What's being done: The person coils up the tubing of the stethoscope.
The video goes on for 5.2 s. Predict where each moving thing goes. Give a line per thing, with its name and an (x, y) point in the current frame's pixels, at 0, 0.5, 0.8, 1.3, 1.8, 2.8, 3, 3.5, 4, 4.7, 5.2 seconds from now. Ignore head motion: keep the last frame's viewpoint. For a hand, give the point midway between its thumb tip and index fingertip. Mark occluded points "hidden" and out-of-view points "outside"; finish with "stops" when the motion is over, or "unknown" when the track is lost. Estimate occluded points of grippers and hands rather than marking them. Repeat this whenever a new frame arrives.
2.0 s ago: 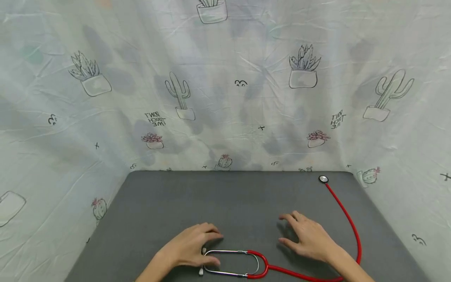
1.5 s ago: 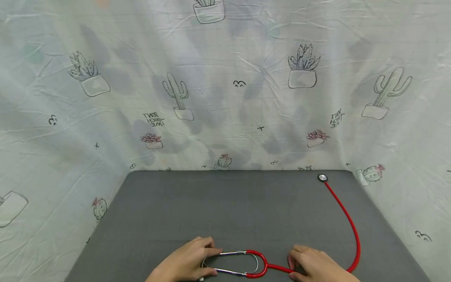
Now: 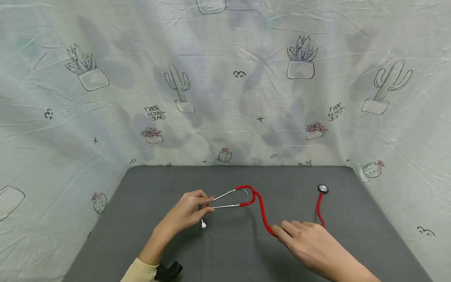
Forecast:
red stethoscope: (255, 193) (272, 231) (291, 220) (279, 189) (265, 177) (244, 163) (242, 163) (238, 164) (236, 168) (228, 167) (243, 183)
left hand: (212, 208) (239, 229) (251, 229) (243, 204) (234, 198) (224, 187) (221, 186) (218, 186) (215, 189) (209, 188) (221, 201)
right hand: (276, 238) (255, 215) (257, 188) (252, 194) (246, 211) (243, 221) (247, 220) (262, 214) (275, 211) (277, 214) (269, 192)

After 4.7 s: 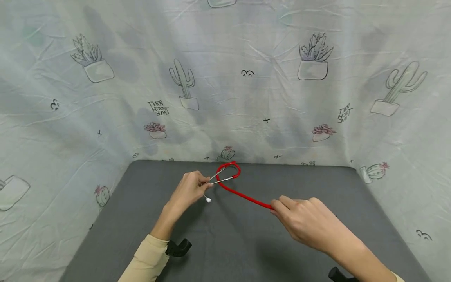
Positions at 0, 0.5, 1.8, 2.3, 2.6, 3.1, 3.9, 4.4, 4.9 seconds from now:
red stethoscope: (230, 165) (244, 182) (276, 210) (267, 196) (254, 178) (241, 165) (237, 166) (241, 177) (248, 196)
left hand: (209, 185) (221, 199) (245, 222) (234, 212) (225, 196) (217, 182) (216, 182) (221, 193) (227, 204)
right hand: (276, 215) (269, 192) (267, 158) (268, 174) (274, 190) (262, 205) (259, 223) (256, 223) (261, 217)

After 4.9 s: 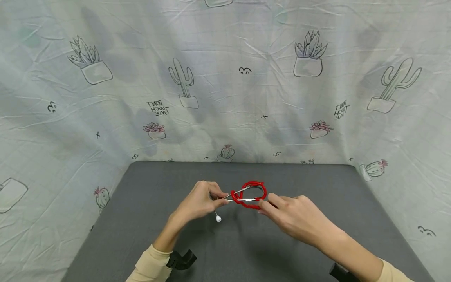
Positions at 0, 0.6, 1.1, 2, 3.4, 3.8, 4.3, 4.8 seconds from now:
red stethoscope: (248, 193) (258, 209) (264, 213) (265, 202) (248, 174) (246, 171) (237, 163) (233, 172)
left hand: (227, 202) (236, 216) (241, 221) (240, 208) (225, 186) (225, 183) (219, 177) (216, 183)
right hand: (261, 213) (264, 201) (264, 192) (258, 189) (248, 198) (241, 195) (244, 212) (252, 223)

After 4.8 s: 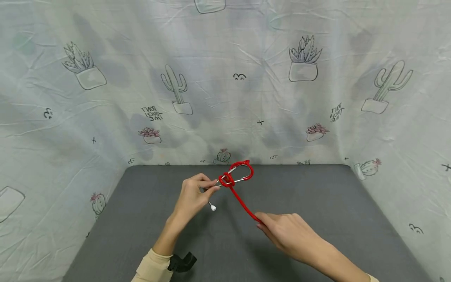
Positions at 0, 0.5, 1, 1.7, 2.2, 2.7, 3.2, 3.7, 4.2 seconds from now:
red stethoscope: (233, 175) (242, 193) (254, 215) (268, 217) (264, 207) (258, 191) (251, 179) (249, 177) (246, 181)
left hand: (216, 187) (225, 202) (234, 222) (247, 225) (241, 216) (237, 202) (234, 193) (232, 190) (230, 193)
right hand: (254, 226) (263, 214) (269, 198) (266, 190) (255, 200) (253, 209) (244, 205) (244, 206) (252, 207)

